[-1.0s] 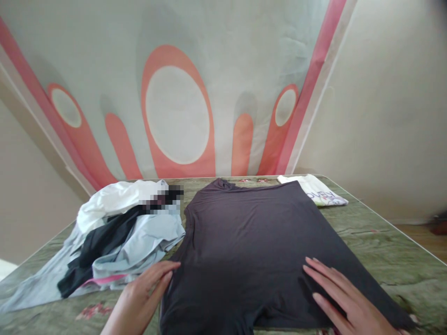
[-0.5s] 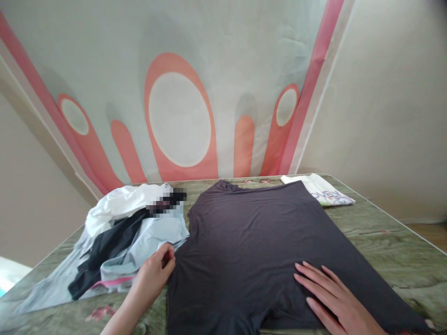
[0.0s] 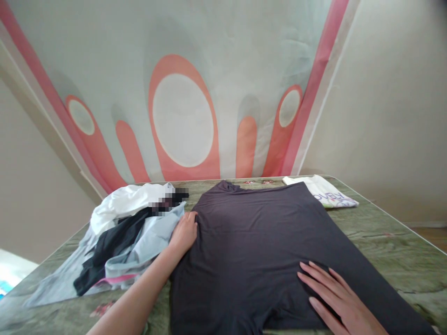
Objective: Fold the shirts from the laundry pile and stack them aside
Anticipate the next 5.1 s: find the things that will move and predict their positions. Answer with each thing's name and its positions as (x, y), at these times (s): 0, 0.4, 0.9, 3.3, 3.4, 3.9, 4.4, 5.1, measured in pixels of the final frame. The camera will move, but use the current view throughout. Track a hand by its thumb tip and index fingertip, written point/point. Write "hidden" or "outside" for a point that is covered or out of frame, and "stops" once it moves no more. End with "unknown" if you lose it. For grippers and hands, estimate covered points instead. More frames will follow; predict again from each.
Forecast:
dark gray T-shirt: (262, 258) (261, 254) (258, 251) (258, 251) (258, 251) (260, 252) (261, 251) (263, 232)
left hand: (194, 223)/(199, 217) (198, 223)/(204, 214) (216, 230)/(207, 213) unknown
right hand: (314, 306)/(299, 278) (318, 266)/(305, 253) (287, 224)/(282, 211) (390, 324)/(376, 294) (406, 329)/(388, 304) (416, 329)/(401, 310) (395, 278)/(387, 271) (346, 230)/(341, 224)

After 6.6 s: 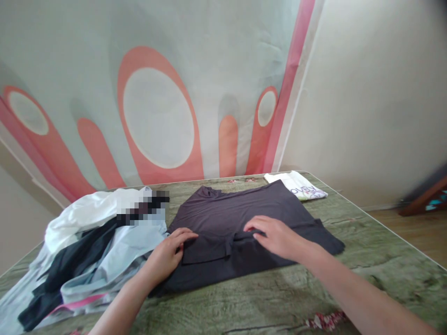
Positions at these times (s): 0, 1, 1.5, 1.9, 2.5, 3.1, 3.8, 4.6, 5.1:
left hand: (181, 248)/(198, 239) (194, 223)/(193, 220) (194, 226)/(196, 221) (189, 229)/(193, 232) (194, 226)/(194, 227) (194, 228)/(192, 226) (195, 225)/(194, 223) (191, 227)/(191, 225) (224, 252)/(232, 237)
right hand: (259, 234)/(247, 232) (227, 224)/(226, 221) (229, 223)/(223, 218) (233, 224)/(223, 220) (227, 220)/(226, 221) (226, 223)/(225, 223) (285, 215)/(281, 213) (307, 216)/(307, 214) (307, 214)/(309, 215)

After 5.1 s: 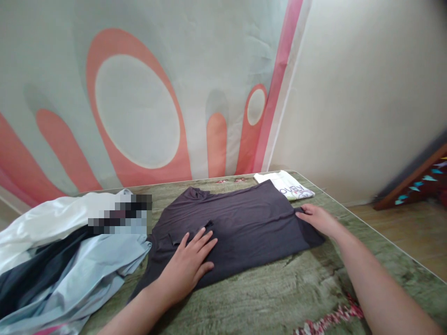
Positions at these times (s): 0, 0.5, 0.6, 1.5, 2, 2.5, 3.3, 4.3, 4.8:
left hand: (211, 262)/(220, 244) (156, 272)/(154, 268) (149, 283)/(144, 283) (139, 282)/(131, 289) (148, 288)/(149, 277) (199, 253)/(205, 251) (190, 239)/(189, 236) stops
right hand: (296, 215)/(298, 217) (300, 226)/(300, 229) unknown

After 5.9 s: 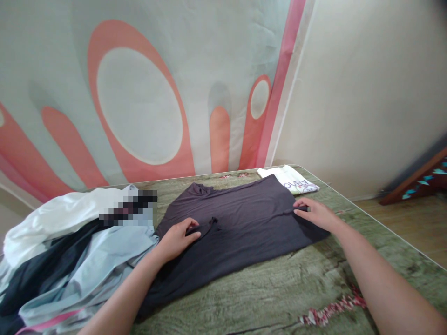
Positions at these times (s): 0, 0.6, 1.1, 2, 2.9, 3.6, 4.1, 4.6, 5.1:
left hand: (198, 234)/(198, 230) (195, 261)/(201, 259) (203, 257)/(217, 244) (185, 239)/(194, 225) (213, 228)/(214, 227) (186, 234)/(192, 228) (183, 230)/(184, 228) (183, 229)/(183, 226) (180, 228)/(181, 226)
right hand: (298, 212)/(296, 209) (332, 212)/(330, 209) (326, 214)/(321, 211) (306, 215)/(303, 214) (304, 216)/(301, 214) (280, 207)/(276, 206) (210, 231)/(207, 224) (214, 228)/(213, 224) (217, 226)/(214, 223)

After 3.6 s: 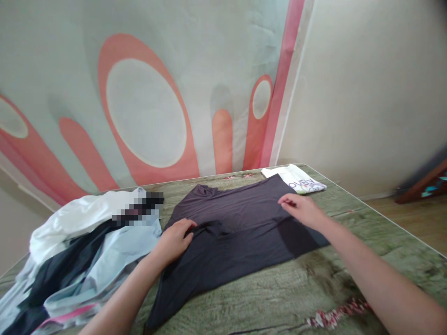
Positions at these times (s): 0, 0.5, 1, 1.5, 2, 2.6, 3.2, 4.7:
left hand: (191, 234)/(197, 229) (188, 230)/(189, 229) (188, 230)/(188, 227) (185, 229)/(187, 226) (188, 229)/(193, 225) (201, 259)/(208, 236) (199, 277)/(208, 261) (214, 236)/(221, 230)
right hand: (283, 207)/(280, 206) (215, 232)/(211, 224) (218, 229)/(218, 224) (221, 227)/(219, 224) (218, 222)/(220, 220) (246, 214)/(244, 215) (274, 261)/(263, 255) (338, 242)/(337, 243)

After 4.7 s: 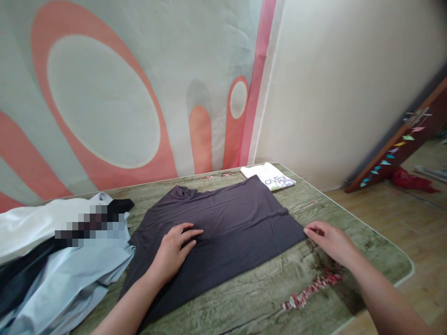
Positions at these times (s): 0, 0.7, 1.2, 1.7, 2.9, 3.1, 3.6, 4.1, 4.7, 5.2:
left hand: (193, 240)/(201, 233) (195, 246)/(203, 230) (200, 252)/(198, 226) (231, 307)/(240, 263) (197, 239)/(197, 241) (195, 237)/(194, 239) (198, 250)/(211, 242) (210, 258)/(210, 236) (186, 235)/(195, 230) (148, 259)/(152, 250)
right hand: (307, 231)/(306, 233) (308, 239)/(307, 237) (313, 242)/(315, 243) (287, 215)/(291, 218) (282, 212)/(279, 209) (284, 210)/(281, 207) (275, 213)/(266, 212) (255, 252)/(241, 236) (274, 241)/(266, 221) (244, 260)/(231, 243)

